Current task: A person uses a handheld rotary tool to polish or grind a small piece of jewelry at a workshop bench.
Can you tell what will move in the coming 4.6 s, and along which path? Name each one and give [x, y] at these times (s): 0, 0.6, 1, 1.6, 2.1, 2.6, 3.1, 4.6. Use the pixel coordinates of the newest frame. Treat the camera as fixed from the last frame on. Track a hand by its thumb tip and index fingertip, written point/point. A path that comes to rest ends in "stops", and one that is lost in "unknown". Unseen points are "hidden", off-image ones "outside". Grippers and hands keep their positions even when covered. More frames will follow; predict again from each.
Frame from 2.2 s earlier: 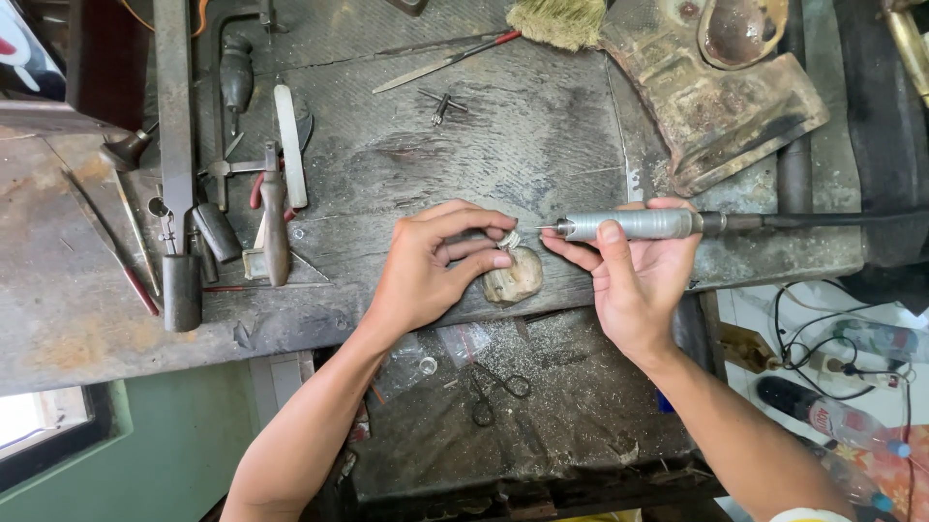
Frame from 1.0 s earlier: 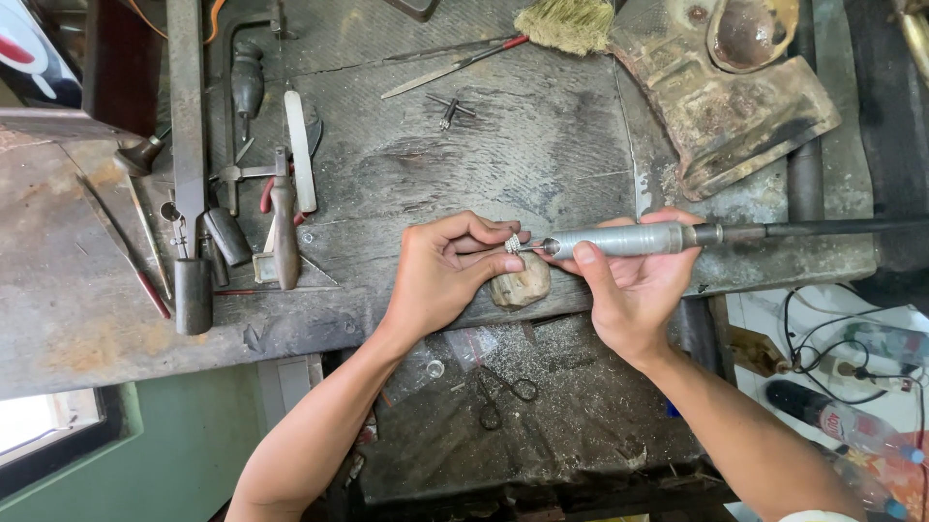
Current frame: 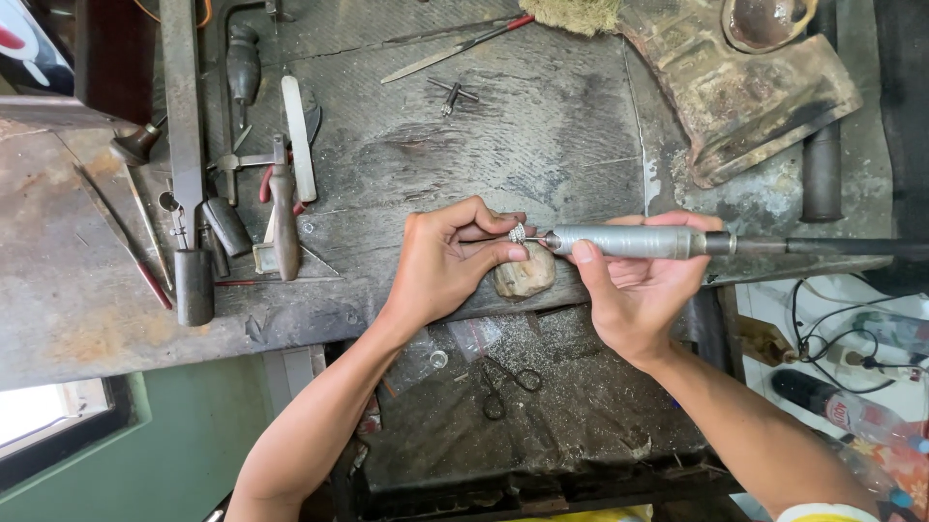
silver rotary tool handpiece: [627, 242] [628, 232] [628, 231] [629, 228] [642, 227] [637, 224] [634, 226] [628, 225]
left hand: [526, 252]/[507, 235] [526, 253]/[508, 235] [527, 252]/[508, 234] [527, 252]/[509, 234] [531, 252]/[524, 215] [528, 252]/[517, 226] stops
right hand: [582, 241]/[657, 217] [583, 235]/[647, 204] [584, 233]/[644, 204] [587, 234]/[647, 201] [617, 228]/[669, 200] [614, 227]/[662, 198] [607, 230]/[655, 203] [596, 226]/[643, 199]

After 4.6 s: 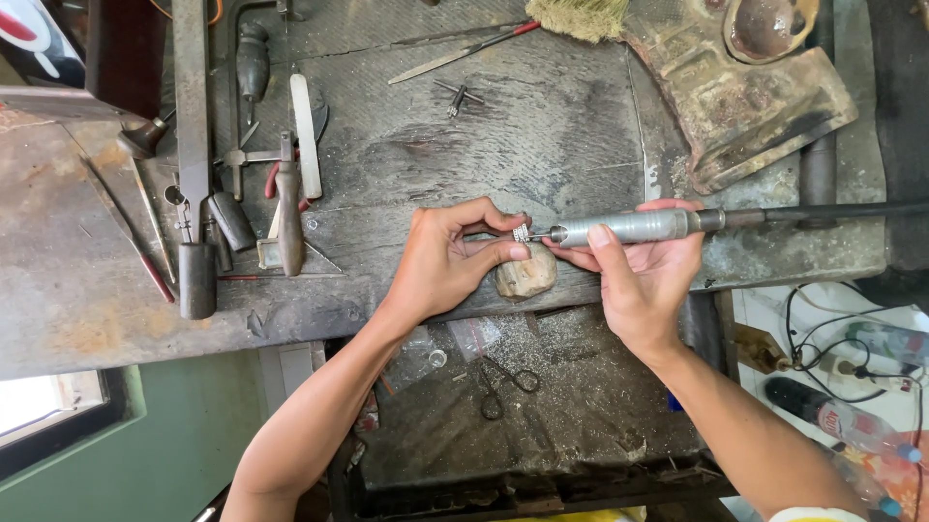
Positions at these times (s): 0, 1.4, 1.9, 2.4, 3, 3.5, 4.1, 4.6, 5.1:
right hand: [597, 228]/[643, 203] [590, 233]/[658, 203] [587, 235]/[660, 207] [583, 238]/[665, 210] [583, 238]/[658, 215] [588, 238]/[659, 209] [588, 233]/[653, 207] [591, 234]/[645, 204] [590, 232]/[645, 207]

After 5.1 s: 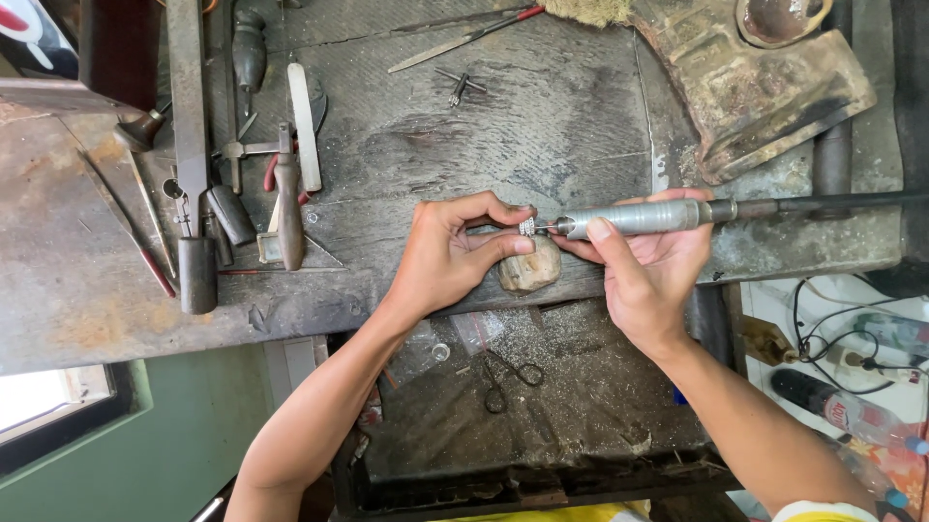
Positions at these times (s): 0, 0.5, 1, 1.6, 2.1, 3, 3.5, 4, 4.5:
right hand: [595, 226]/[652, 200] [595, 226]/[657, 194] [600, 228]/[659, 197] [589, 233]/[672, 202] [588, 221]/[669, 197] [588, 228]/[673, 192] [591, 229]/[668, 193] [592, 231]/[673, 198] [593, 233]/[665, 206]

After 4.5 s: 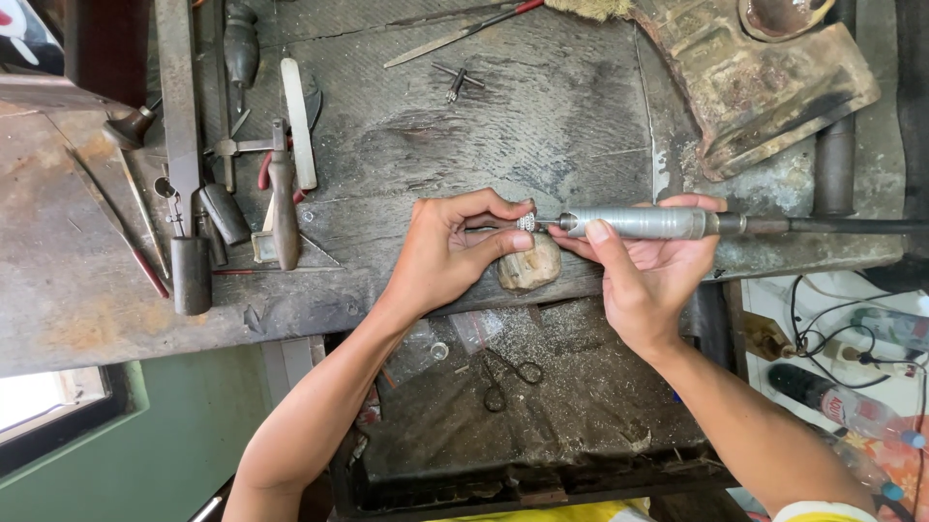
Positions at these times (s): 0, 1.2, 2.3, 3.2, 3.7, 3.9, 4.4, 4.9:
right hand: [595, 230]/[668, 202] [602, 218]/[659, 197] stops

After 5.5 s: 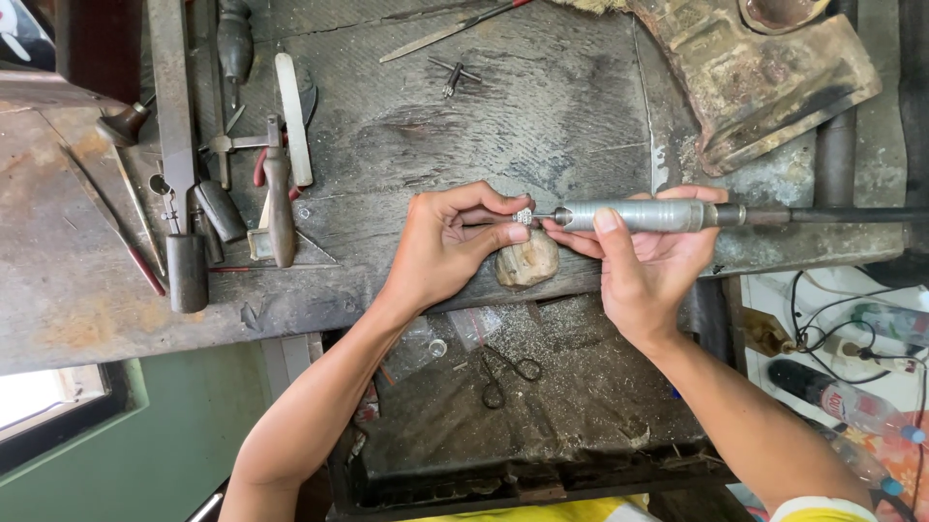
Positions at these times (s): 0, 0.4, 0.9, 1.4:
right hand: [603, 215]/[668, 189] [628, 212]/[675, 188] [593, 221]/[674, 196] [597, 219]/[673, 198]

